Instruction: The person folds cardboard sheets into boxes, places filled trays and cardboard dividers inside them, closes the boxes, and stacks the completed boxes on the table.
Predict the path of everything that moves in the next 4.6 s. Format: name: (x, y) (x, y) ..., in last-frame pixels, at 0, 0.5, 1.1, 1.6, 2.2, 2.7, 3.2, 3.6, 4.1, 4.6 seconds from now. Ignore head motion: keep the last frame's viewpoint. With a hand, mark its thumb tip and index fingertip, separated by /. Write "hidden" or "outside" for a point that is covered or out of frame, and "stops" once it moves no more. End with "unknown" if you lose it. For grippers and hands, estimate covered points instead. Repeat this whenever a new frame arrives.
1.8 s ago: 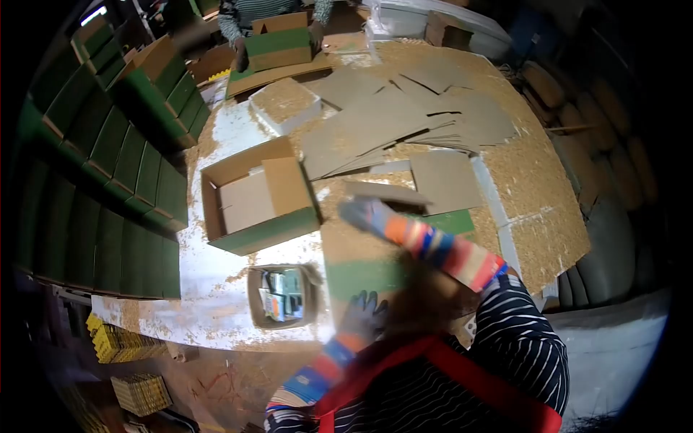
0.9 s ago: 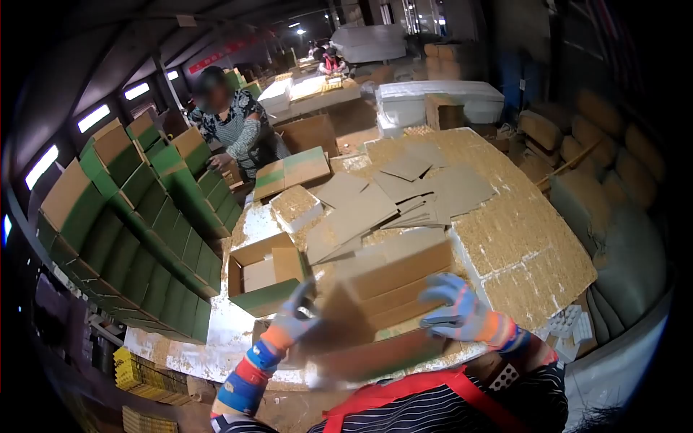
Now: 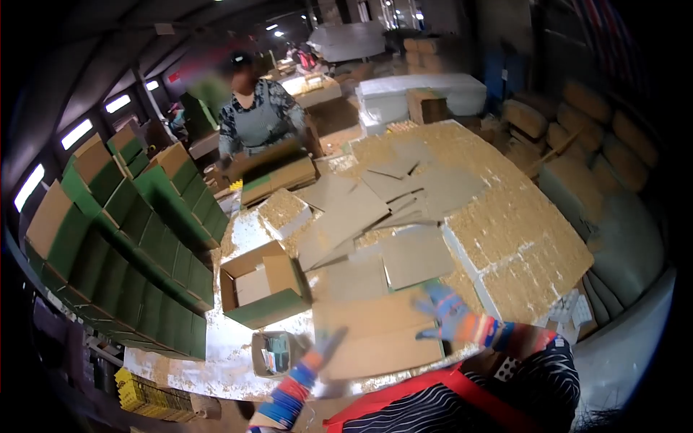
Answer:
green and brown cardboard box: (379, 336) (377, 318) (390, 323) (390, 343) (387, 331) (389, 320) stops
white foam tray filled with husks: (520, 284) (520, 284) (505, 311) (402, 271) (388, 320) (389, 324) (396, 325) stops
cardboard divider sheet: (416, 255) (416, 255) (416, 255) (416, 255) (416, 255) (416, 255) (411, 255) (420, 266) (434, 237) (443, 232)
left hand: (343, 343)/(331, 318) (314, 338)/(310, 324) (329, 323)/(321, 291) (335, 315)/(322, 294) (324, 307)/(323, 301) (279, 338)/(268, 332) (269, 360)/(265, 356) (274, 357)/(267, 351) (277, 332)/(273, 324) (394, 327)/(393, 319)
right hand: (420, 335)/(414, 310) (428, 343)/(439, 314) (523, 333)/(522, 325) (460, 281)/(446, 271) (413, 301)/(409, 291) (395, 343)/(397, 328) (411, 263)/(402, 233) (421, 269)/(420, 247) (434, 228)/(437, 219) (469, 247)/(470, 238)

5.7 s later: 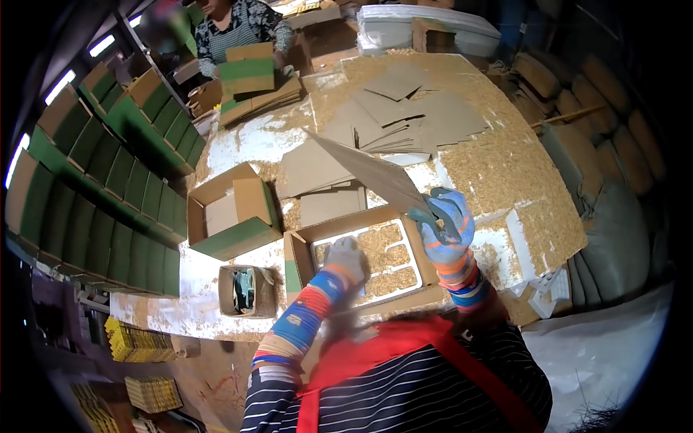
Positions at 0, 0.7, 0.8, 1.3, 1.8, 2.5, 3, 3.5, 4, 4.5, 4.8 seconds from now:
green and brown cardboard box: (363, 263) (358, 265) (359, 260) (359, 259) (359, 259) (359, 259) (359, 260) (368, 259) (250, 165) (220, 200) (220, 200)
green and brown cardboard box: (289, 266) (289, 266) (289, 266) (289, 266) (289, 266) (289, 266) (289, 266) (289, 266) (289, 266) (289, 266) (358, 263)
cardboard divider sheet: (374, 175) (354, 269) (357, 264) (344, 232) (346, 236) (343, 252) (362, 269) (302, 219) (249, 173) (209, 200) (209, 200)
small white packet: hidden hidden hidden (366, 264) (362, 264) (360, 300) (321, 213) stops
left hand: (361, 265)/(355, 261) (294, 262)/(293, 247) (293, 267)/(297, 253) (349, 260)/(342, 252) (348, 256)/(340, 251) (361, 284)/(371, 274) (280, 246)/(284, 233) (332, 274)/(315, 247) (175, 241)/(191, 235) (275, 289)/(273, 266) (332, 318)/(337, 282)
right hand: (416, 212)/(423, 203) (366, 295)/(360, 292) (367, 294)/(362, 290) (391, 240)/(389, 233) (388, 247)/(386, 240) (378, 271)/(375, 260) (445, 247)/(437, 233) (414, 255)/(411, 250) (294, 176)/(296, 166) (339, 242)/(341, 226) (392, 299)/(404, 262)

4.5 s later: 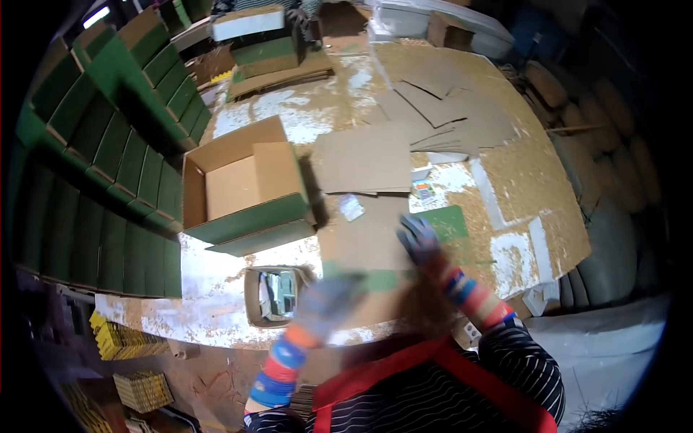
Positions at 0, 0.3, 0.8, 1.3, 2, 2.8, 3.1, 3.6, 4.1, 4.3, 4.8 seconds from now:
green and brown cardboard box: (395, 265) (427, 268) (514, 292) (477, 286) (464, 294) (437, 256) (447, 263) (433, 262) (416, 319) (424, 320) (432, 261)
white foam tray filled with husks: (518, 186) (518, 186) (518, 186) (518, 186) (518, 186) (514, 187) (490, 217) (514, 205) (449, 251) (430, 262) (423, 265)
left hand: (336, 301)/(335, 273) (381, 322)/(385, 284) (404, 295)/(409, 278) (335, 234)/(331, 206) (372, 269)/(338, 243) (361, 263)/(355, 220) (373, 264)/(365, 220) (363, 261)/(357, 220) (365, 238)/(364, 225) (364, 237)/(364, 225) (346, 247)/(327, 237)
right hand: (396, 242)/(398, 224) (439, 300)/(450, 263) (443, 280)/(452, 238) (472, 309)/(463, 297) (456, 293)/(465, 261) (492, 217)/(502, 203) (509, 213)/(510, 209) (539, 207)/(535, 190) (484, 235)/(460, 205) (452, 243)/(428, 222) (447, 257)/(440, 234)

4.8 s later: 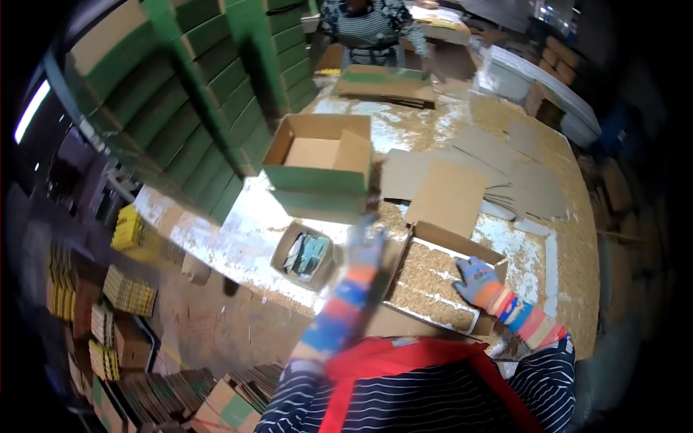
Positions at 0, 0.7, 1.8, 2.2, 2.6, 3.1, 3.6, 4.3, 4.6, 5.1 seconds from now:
green and brown cardboard box: (444, 281) (444, 281) (444, 286) (439, 282) (438, 289) (437, 137) (311, 138) stops
green and brown cardboard box: (538, 315) (538, 315) (538, 315) (538, 315) (538, 315) (538, 315) (538, 315) (475, 290) (506, 288) (452, 289)
cardboard divider sheet: hidden hidden (443, 290) (443, 290) (443, 290) (438, 138) (307, 132) stops
cardboard divider sheet: (448, 198) (450, 194) (481, 204) stops
small colourful printed card: hidden (285, 245) (325, 139) stops
left hand: (380, 234)/(369, 221) (291, 244)/(287, 237) (394, 287)/(402, 265) (383, 247)/(403, 258) (419, 283)/(405, 255) (246, 163)/(235, 147) (295, 210)/(292, 194) (391, 315)/(406, 292) (390, 251)/(397, 226) (391, 260)/(403, 251)
right hand: (458, 284)/(460, 262) (465, 208)/(467, 204) (479, 319)/(480, 301) (486, 298)/(481, 291) (471, 292)/(469, 289) (481, 170)/(464, 161) (410, 185)/(404, 171) (456, 312)/(472, 281) (452, 294)/(464, 256) (446, 327)/(436, 302)

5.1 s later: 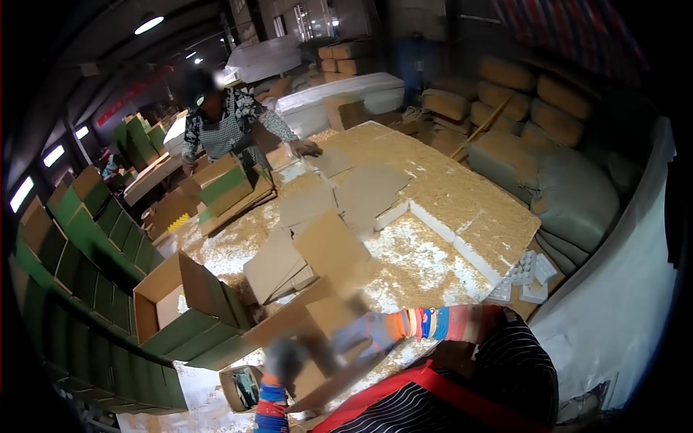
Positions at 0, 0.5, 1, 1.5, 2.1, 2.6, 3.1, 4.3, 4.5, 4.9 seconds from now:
green and brown cardboard box: (314, 344) (314, 349) (322, 320) (339, 322) (350, 320) (355, 346) (345, 321) (349, 317) (352, 317) (360, 320)
white foam tray filled with husks: (500, 233) (500, 233) (500, 233) (500, 237) (454, 274) (346, 296) (343, 326) hidden hidden hidden
cardboard divider sheet: (331, 249) (331, 249) (331, 249) (331, 249) (331, 249) (331, 249) (331, 249) (351, 317) (353, 322) (369, 317)
left hand: (290, 348)/(294, 335) (295, 362)/(244, 352) (304, 375)/(294, 363) (289, 331)/(283, 315) (301, 329)/(291, 313) (303, 323)/(299, 311) (254, 354)/(249, 349) (289, 333)/(305, 318) (288, 332)/(309, 322) (339, 331)/(329, 326)
right hand: (361, 360)/(336, 352) (316, 321)/(305, 301) (365, 330)/(355, 290) (496, 247)/(513, 241) (479, 291)/(475, 280) (388, 286)/(376, 288) (369, 311)/(363, 285) (370, 331)/(356, 331) (375, 320)/(360, 312) (400, 305)/(392, 300)

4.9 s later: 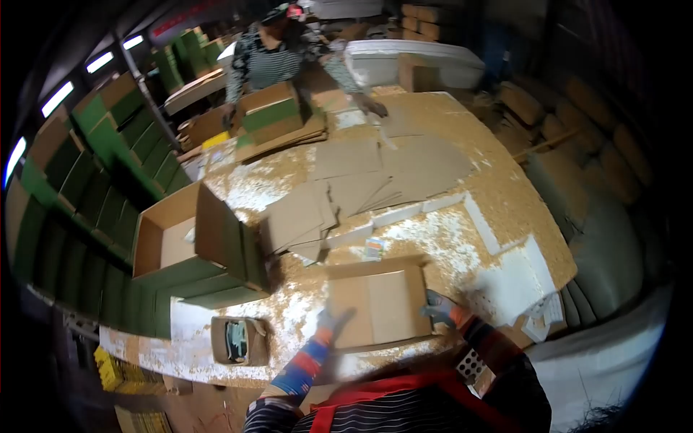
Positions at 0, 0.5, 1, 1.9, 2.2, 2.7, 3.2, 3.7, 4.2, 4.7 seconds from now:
green and brown cardboard box: (377, 306) (322, 207) (172, 219) (167, 223) stops
cardboard divider sheet: (387, 306) (338, 219) hidden hidden hidden hidden hidden hidden hidden hidden
bunch of flattened green and brown boxes: hidden hidden outside outside outside outside outside (397, 322) (391, 306) (425, 301)
left hand: (352, 311)/(342, 301) (186, 301)/(186, 280) (161, 279)/(158, 267) outside outside outside outside (341, 399)/(319, 359) (365, 356)/(364, 331) (321, 313)/(333, 295)
right hand: (423, 306)/(416, 296) (384, 222)/(367, 218) (243, 188)/(242, 194) outside outside outside outside (442, 393)/(424, 379) (378, 403)/(376, 387) (404, 280)/(391, 258)

